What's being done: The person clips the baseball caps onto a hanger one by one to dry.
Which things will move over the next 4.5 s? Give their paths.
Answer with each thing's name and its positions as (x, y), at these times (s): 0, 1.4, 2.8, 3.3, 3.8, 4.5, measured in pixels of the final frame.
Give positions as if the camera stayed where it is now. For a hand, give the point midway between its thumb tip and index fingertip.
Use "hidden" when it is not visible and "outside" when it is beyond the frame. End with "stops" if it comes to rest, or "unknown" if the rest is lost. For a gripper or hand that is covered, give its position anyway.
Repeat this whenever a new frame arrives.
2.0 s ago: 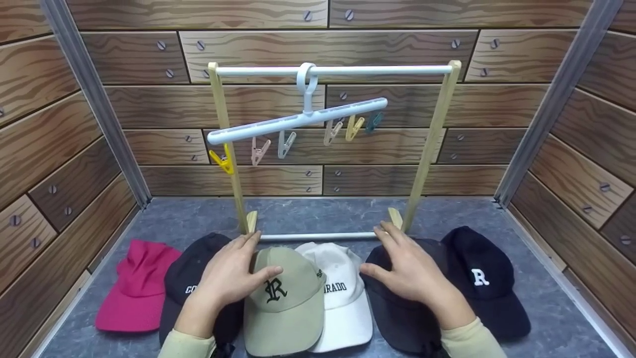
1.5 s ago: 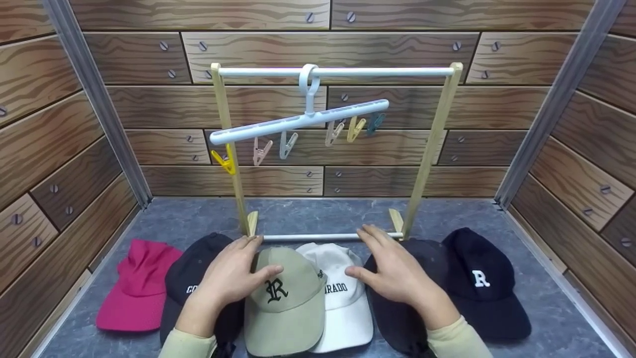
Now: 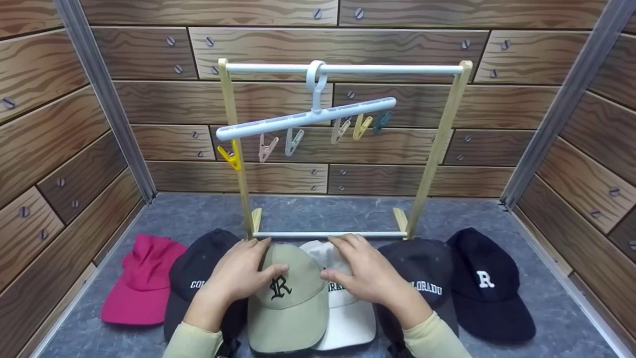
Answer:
right hand: (334, 257) (322, 262) (314, 262) stops

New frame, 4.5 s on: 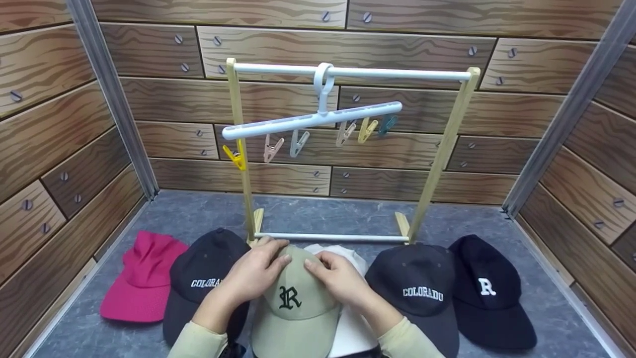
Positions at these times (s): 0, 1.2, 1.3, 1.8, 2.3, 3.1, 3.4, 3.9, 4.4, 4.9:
olive green cap with black R: (295, 303) (299, 303) (299, 303) (298, 302) (299, 298) (306, 287) (310, 280) (314, 272) (322, 260) (331, 249)
left hand: (301, 252) (293, 256) (293, 256) (294, 254) (297, 249) (303, 237) (305, 233) (310, 226) (316, 215) (325, 204)
right hand: (315, 265) (319, 266) (319, 266) (320, 264) (321, 258) (328, 245) (331, 240) (337, 233) (343, 222) (350, 211)

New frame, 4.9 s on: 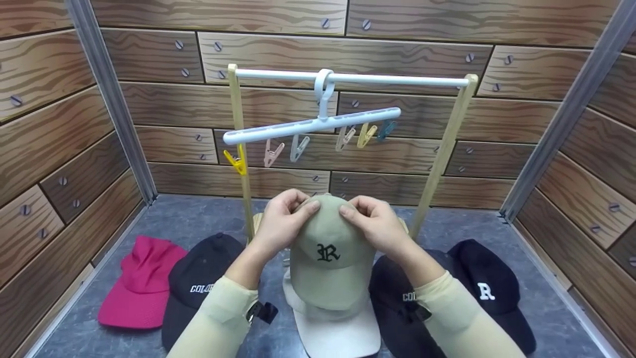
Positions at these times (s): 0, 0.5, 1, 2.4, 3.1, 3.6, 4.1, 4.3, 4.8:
olive green cap with black R: (331, 254) (336, 241) (340, 232) (345, 217) (347, 210) (347, 207) (347, 204) stops
left hand: (325, 209) (331, 199) (336, 192) (341, 180) (341, 175) (342, 172) (344, 169) stops
right hand: (350, 216) (355, 206) (359, 199) (365, 186) (365, 180) (366, 177) (367, 175) stops

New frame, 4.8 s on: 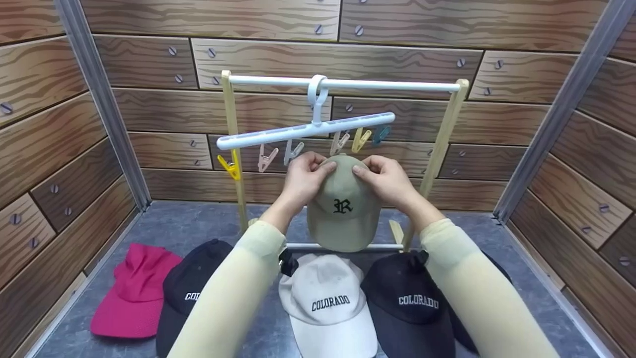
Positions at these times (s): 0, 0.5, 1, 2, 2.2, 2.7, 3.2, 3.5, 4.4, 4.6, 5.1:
right hand: (363, 175) (367, 171) (375, 163) (389, 140) (388, 136) (388, 134) (388, 131) (389, 133) (376, 147) (373, 150) (367, 155)

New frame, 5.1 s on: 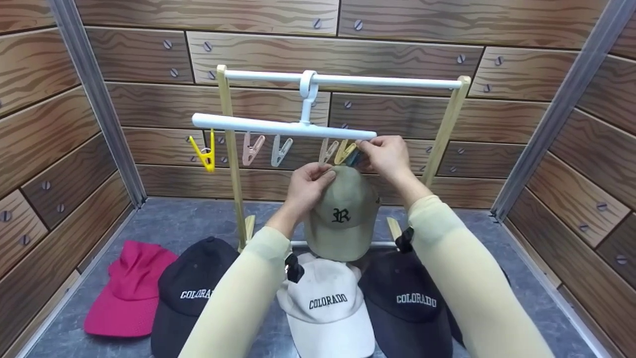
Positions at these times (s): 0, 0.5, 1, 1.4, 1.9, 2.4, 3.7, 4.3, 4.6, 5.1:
olive green cap with black R: (342, 214) (343, 214) (344, 214) (345, 213) (346, 210) (344, 205) (351, 200) (350, 205) (348, 204) (338, 202)
white hanger with colored clips: (303, 129) (304, 129) (303, 129) (301, 129) (301, 129) (293, 129) (287, 124) (293, 123) stops
left hand: (345, 176) (345, 176) (345, 177) (344, 174) (344, 172) (346, 175) (334, 172) (331, 177) (329, 177) (324, 178)
right hand: (365, 152) (365, 153) (364, 156) (363, 158) (362, 160) (363, 159) (364, 156) (368, 159) (374, 159) (377, 165)

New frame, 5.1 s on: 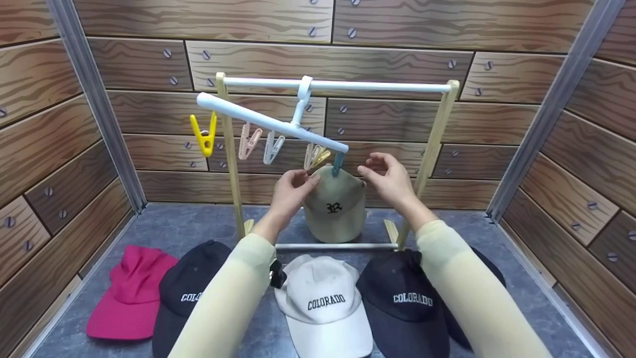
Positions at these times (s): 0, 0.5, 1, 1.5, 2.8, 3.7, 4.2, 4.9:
olive green cap with black R: (335, 204) (317, 206) (313, 208) (319, 208) stops
left hand: (321, 181) (310, 187) (301, 193) (299, 199) (319, 242) (320, 268) (319, 269) (321, 259)
right hand: (373, 167) (367, 182) (356, 196) (348, 211) (336, 249) (333, 264) (334, 264) (336, 257)

